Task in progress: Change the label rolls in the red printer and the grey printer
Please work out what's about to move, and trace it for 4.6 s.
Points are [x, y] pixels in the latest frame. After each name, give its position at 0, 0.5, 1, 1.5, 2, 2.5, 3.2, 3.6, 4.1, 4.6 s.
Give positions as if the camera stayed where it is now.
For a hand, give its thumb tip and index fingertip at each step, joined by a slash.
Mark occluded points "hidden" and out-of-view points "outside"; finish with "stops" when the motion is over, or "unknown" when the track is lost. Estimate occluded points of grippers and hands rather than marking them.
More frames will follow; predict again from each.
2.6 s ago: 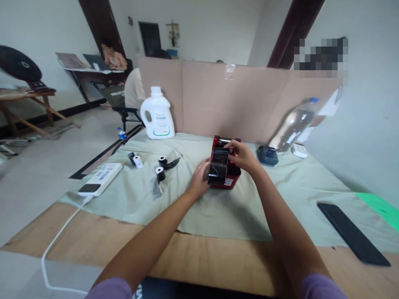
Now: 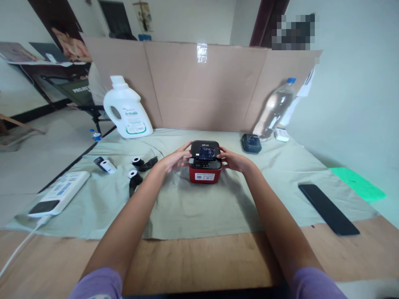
red label printer with black lid: [205, 163] [204, 163] [205, 162] [183, 142] [138, 138] [135, 140] stops
small dark grey printer: [251, 144] [251, 144] [251, 144] [251, 144] [251, 144] [251, 144] [251, 142] [239, 153] [214, 176] [215, 176]
left hand: [191, 156]/[193, 142] [202, 157]/[206, 153] [204, 158]/[204, 148] [181, 136]/[169, 119] [131, 136]/[121, 121] [160, 134]/[155, 120] [224, 188]/[224, 176] [224, 188]/[224, 176] [202, 173]/[205, 168] [203, 175]/[206, 168]
right hand: [217, 157]/[212, 147] [217, 156]/[215, 150] [214, 174]/[216, 152] [186, 154]/[190, 131] [140, 144]/[142, 132] [195, 155]/[195, 146] [245, 147]/[259, 143] [235, 160]/[247, 153] [208, 189]/[225, 171] [207, 191]/[225, 173]

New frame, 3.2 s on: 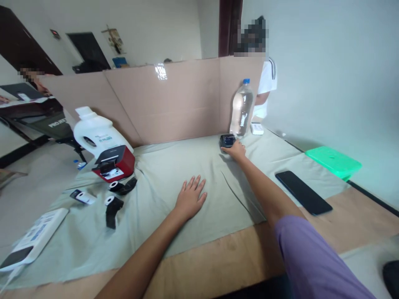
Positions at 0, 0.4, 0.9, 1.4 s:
small dark grey printer: [228, 142] [217, 155] [194, 184] [196, 183]
left hand: [205, 194]/[205, 181] [205, 194]/[205, 181] [182, 183]/[185, 178] [184, 185]/[187, 177]
right hand: [223, 148]/[235, 141] [213, 163]/[224, 154] [187, 199]/[202, 177] [187, 201]/[203, 178]

